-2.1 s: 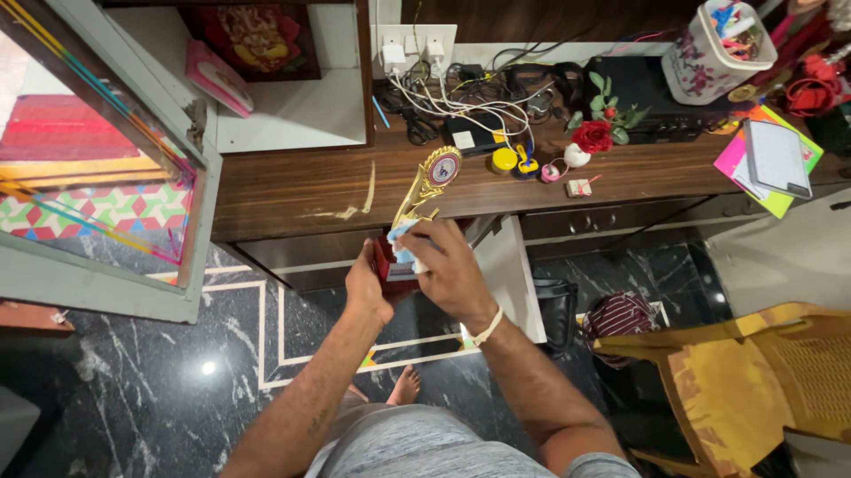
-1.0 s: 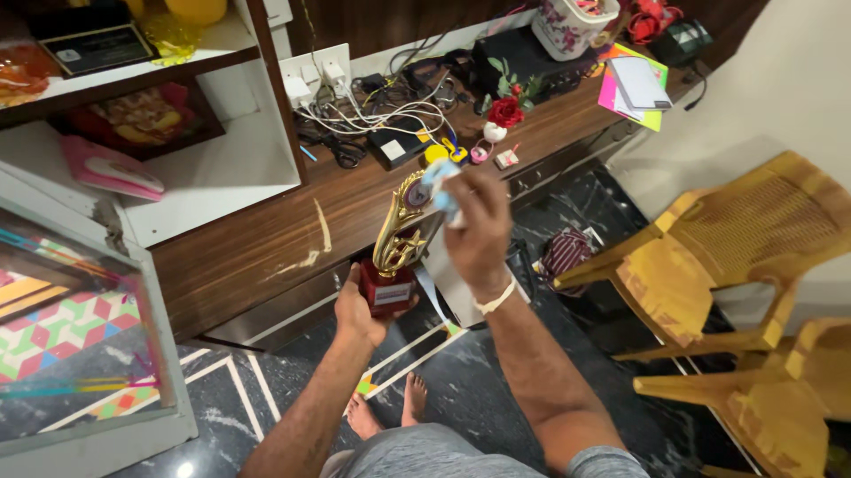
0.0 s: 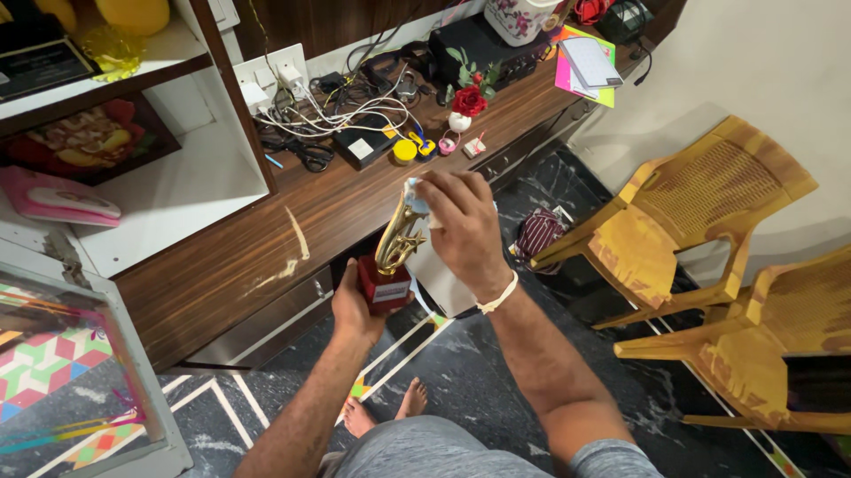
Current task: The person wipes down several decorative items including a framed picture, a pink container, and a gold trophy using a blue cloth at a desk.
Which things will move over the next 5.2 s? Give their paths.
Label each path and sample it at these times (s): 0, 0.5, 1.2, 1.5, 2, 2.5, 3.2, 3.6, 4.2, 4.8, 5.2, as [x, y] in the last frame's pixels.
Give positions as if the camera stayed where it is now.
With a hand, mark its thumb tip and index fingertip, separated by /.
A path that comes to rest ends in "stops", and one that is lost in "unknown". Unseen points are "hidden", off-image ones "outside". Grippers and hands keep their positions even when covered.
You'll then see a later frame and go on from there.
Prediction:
gold trophy with red base: [398, 239] [397, 240] [400, 242] [405, 242] [416, 245] [416, 242] [406, 238] [410, 224] [411, 245] [409, 242] [397, 232]
light blue cloth: [418, 199] [427, 212] [434, 193] [473, 193] [482, 212] [464, 222] [425, 224] [404, 246] [421, 226] [437, 230] [392, 276]
left hand: [350, 263]/[380, 258] [345, 261]/[375, 256] [355, 263]/[384, 259] [358, 262]/[384, 259] [371, 262]/[396, 259] [371, 260]/[399, 255] [366, 261]/[392, 257] [367, 258]/[388, 254] [375, 263]/[400, 252] [365, 265]/[389, 259] [352, 260]/[373, 256]
right hand: [437, 213]/[415, 185] [435, 224]/[418, 208] [449, 196]/[430, 179] [482, 204]/[472, 183] [482, 225]/[479, 203] [460, 236]/[458, 212] [436, 236]/[432, 209] [421, 267]/[407, 241] [440, 248]/[421, 221] [446, 243]/[440, 220] [405, 294]/[387, 274]

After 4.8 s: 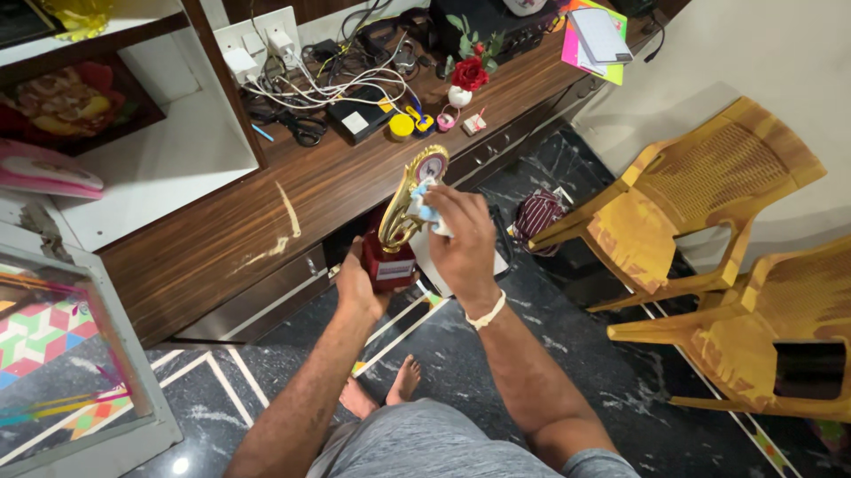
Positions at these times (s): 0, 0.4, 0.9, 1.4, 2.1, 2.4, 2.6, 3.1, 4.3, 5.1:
gold trophy with red base: [402, 219] [389, 208] [392, 205] [383, 203] [376, 207] [374, 211] [374, 210] [383, 209] [386, 214] [345, 223]
light blue cloth: [427, 207] [379, 253] [376, 243] [381, 239] [396, 233] [415, 219] [433, 218] [373, 254] [399, 240] [340, 279]
left hand: [355, 241]/[380, 236] [342, 235]/[363, 232] [346, 235]/[367, 231] [340, 231]/[362, 230] [328, 235]/[358, 224] [326, 233]/[358, 223] [325, 233]/[358, 224] [328, 235]/[352, 229] [323, 238]/[344, 235] [287, 259]/[312, 246]
right hand: [436, 221]/[430, 197] [392, 272]/[374, 251] [395, 258]/[379, 234] [394, 254]/[378, 232] [399, 241]/[387, 217] [420, 235]/[414, 209] [435, 228]/[433, 205] [379, 261]/[368, 235] [400, 269]/[382, 255] [364, 288]/[336, 273]

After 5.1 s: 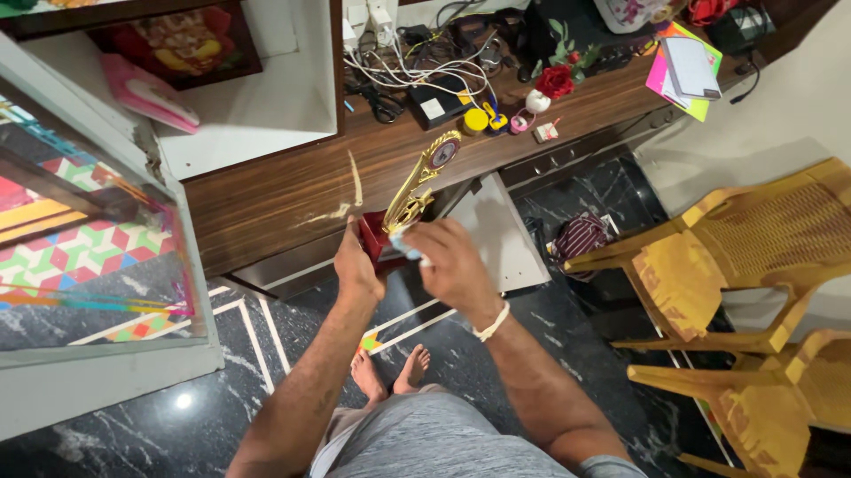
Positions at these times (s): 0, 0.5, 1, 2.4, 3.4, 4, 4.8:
gold trophy with red base: [408, 199] [425, 200] [452, 197] [470, 211] [465, 184] [446, 185] [453, 162]
light blue cloth: [404, 244] [454, 234] [494, 236] [497, 242] [517, 223] [495, 237] [504, 229]
left hand: [349, 220]/[374, 214] [375, 209]/[400, 204] [414, 209]/[442, 209] [437, 211]/[462, 216] [443, 204]/[463, 198] [430, 203]/[453, 197] [418, 195]/[445, 188]
right hand: [423, 258]/[403, 238] [460, 243]/[448, 224] [497, 242]/[486, 224] [490, 218]/[483, 192] [510, 222]/[511, 199] [502, 232]/[494, 207] [497, 248]/[506, 215]

